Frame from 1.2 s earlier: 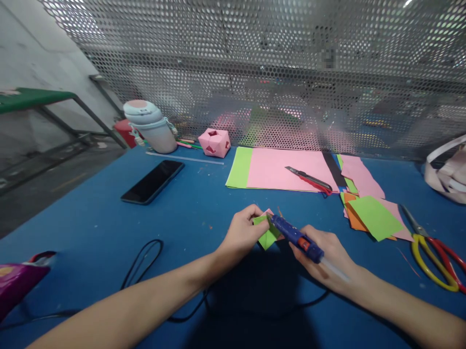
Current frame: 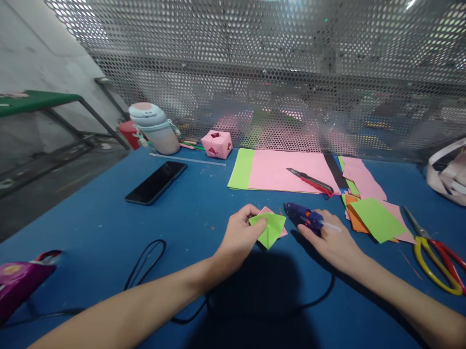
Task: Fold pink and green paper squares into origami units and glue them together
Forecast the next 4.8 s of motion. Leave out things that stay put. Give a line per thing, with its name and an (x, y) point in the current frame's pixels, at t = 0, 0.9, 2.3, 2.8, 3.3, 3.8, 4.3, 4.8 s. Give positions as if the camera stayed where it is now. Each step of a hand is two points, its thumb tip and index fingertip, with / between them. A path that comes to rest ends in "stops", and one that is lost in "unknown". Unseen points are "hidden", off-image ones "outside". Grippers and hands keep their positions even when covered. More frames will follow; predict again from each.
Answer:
green and pink folded origami piece: (269, 228) (287, 266) (283, 262) (286, 258) (287, 257) (287, 254) (284, 248) (270, 233)
blue hot glue gun: (304, 217) (291, 208) (291, 208) (291, 208) (291, 208) (291, 208) (292, 207) (303, 235)
left hand: (267, 220)/(262, 222) (288, 250)/(284, 254) (288, 246)/(286, 251) (288, 240)/(283, 245) (286, 238)/(282, 247) (284, 239)/(280, 246) (280, 234)/(277, 238) (269, 220)/(263, 226)
right hand: (300, 228)/(305, 222) (331, 265)/(344, 266) (290, 251)/(287, 250) (292, 243)/(289, 247) (292, 242)/(291, 244) (293, 240)/(291, 243) (293, 218)/(289, 212) (301, 246)/(303, 245)

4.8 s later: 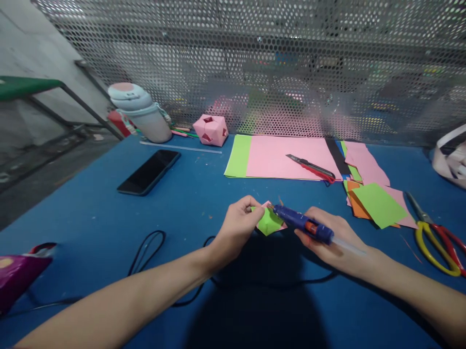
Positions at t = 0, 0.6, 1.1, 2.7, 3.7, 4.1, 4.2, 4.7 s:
green and pink folded origami piece: (269, 221) (269, 223) (270, 223) (273, 224) (289, 254) (290, 251) (290, 251) (288, 255)
blue hot glue gun: (304, 223) (299, 230) (302, 229) (304, 200) stops
left hand: (267, 208)/(261, 214) (269, 209)/(264, 216) (269, 209)/(264, 216) (269, 207)/(265, 216) (286, 233)/(283, 243) (284, 230)/(286, 238) (284, 231)/(286, 238) (289, 236)/(283, 240)
right hand: (301, 233)/(303, 233) (305, 238)/(305, 236) (307, 238)/(308, 236) (301, 209)/(303, 203) (299, 240)/(292, 238) (303, 238)/(288, 238) (303, 239)/(287, 238) (298, 241)/(288, 235)

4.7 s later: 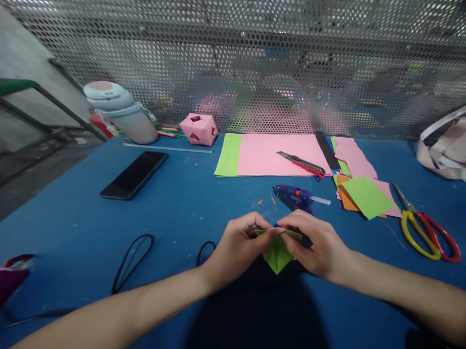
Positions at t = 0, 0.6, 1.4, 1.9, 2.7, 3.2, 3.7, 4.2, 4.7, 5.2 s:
green and pink folded origami piece: (277, 251) (279, 251) (276, 244) (276, 240) (277, 244) (273, 242) (275, 244) (265, 220) (264, 217) (262, 218)
blue hot glue gun: (294, 197) (294, 197) (294, 197) (294, 197) (294, 197) (294, 197) (294, 197) (295, 200) (297, 196) (299, 228)
left hand: (278, 232)/(273, 236) (275, 235)/(279, 238) (274, 228)/(268, 234) (275, 227)/(274, 231) (279, 229)/(273, 231) (275, 230)/(269, 234) (279, 230)/(282, 240) (269, 211)/(268, 215) (266, 208)/(267, 210) (267, 207)/(266, 214)
right hand: (287, 237)/(277, 231) (282, 235)/(280, 239) (285, 234)/(280, 238) (286, 230)/(281, 234) (281, 232)/(280, 235) (283, 232)/(283, 235) (284, 232)/(282, 237) (315, 233)/(316, 233) (300, 210)/(296, 209) (298, 240)/(295, 231)

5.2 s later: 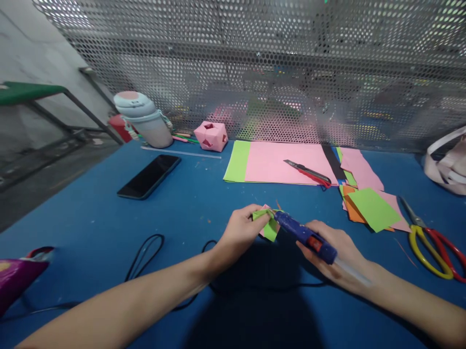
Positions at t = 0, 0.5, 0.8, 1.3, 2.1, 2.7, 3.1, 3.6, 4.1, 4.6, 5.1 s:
left hand: (274, 214)/(272, 220) (273, 217)/(272, 224) (273, 216)/(272, 224) (274, 216)/(272, 224) (272, 218)/(273, 226) (273, 217)/(273, 226) (271, 219)/(274, 227) (273, 217)/(273, 227) (272, 219)/(274, 230) (273, 216)/(274, 227) (274, 219)/(272, 230)

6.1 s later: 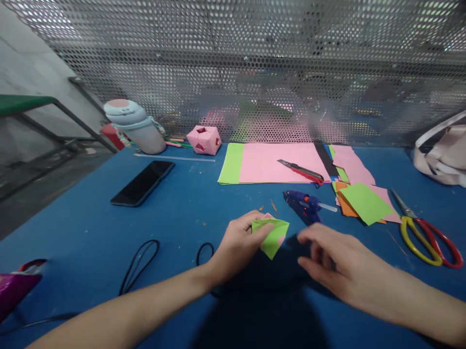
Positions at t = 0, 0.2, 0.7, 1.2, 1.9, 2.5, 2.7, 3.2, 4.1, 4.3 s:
green and pink folded origami piece: (272, 235) (280, 251) (281, 248) (282, 251) (281, 261) (280, 257) (278, 248) (281, 247) (278, 239) (279, 243)
left hand: (273, 224)/(275, 232) (282, 237)/(284, 252) (281, 233)/(281, 237) (278, 232)/(282, 241) (282, 241)/(280, 249) (275, 239)/(275, 244) (275, 234)/(272, 236) (277, 233)/(284, 237) (275, 240)/(285, 230) (280, 238)/(289, 238)
right hand: (306, 257)/(303, 243) (289, 236)/(284, 232) (286, 235)/(287, 240) (290, 238)/(283, 238) (286, 242)/(284, 246) (287, 245)/(278, 242) (288, 240)/(280, 239) (288, 243)/(282, 239) (290, 234)/(293, 244) (290, 237)/(293, 249)

